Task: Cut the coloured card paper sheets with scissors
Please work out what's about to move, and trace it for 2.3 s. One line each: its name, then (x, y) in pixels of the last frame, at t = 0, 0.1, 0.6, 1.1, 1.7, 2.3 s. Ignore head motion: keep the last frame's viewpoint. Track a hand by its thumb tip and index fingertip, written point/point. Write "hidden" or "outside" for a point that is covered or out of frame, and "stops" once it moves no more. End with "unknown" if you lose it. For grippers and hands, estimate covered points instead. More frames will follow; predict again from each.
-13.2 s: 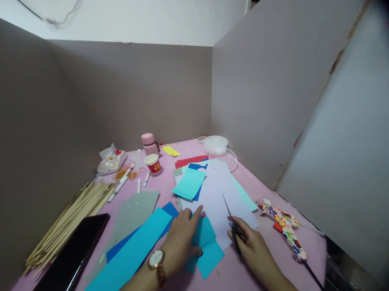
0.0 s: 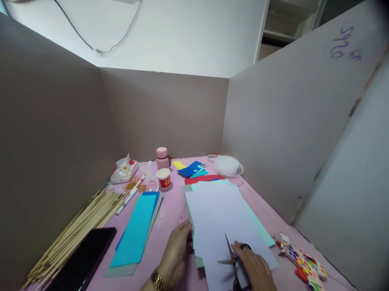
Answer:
black scissors: hidden (229, 268) (253, 225) (261, 230) (255, 234) (255, 235)
stack of coloured card sheets with lavender top: (226, 226) (227, 226) (226, 200) (229, 202) (228, 203) (226, 203)
red card sheet: (204, 179) (204, 179) (204, 179) (207, 213) (207, 216) (205, 216)
left hand: (198, 223)/(200, 220) (198, 223)/(201, 218) (189, 225)/(189, 219) (196, 219)/(195, 220) (197, 218)/(194, 218) (194, 211)/(191, 209)

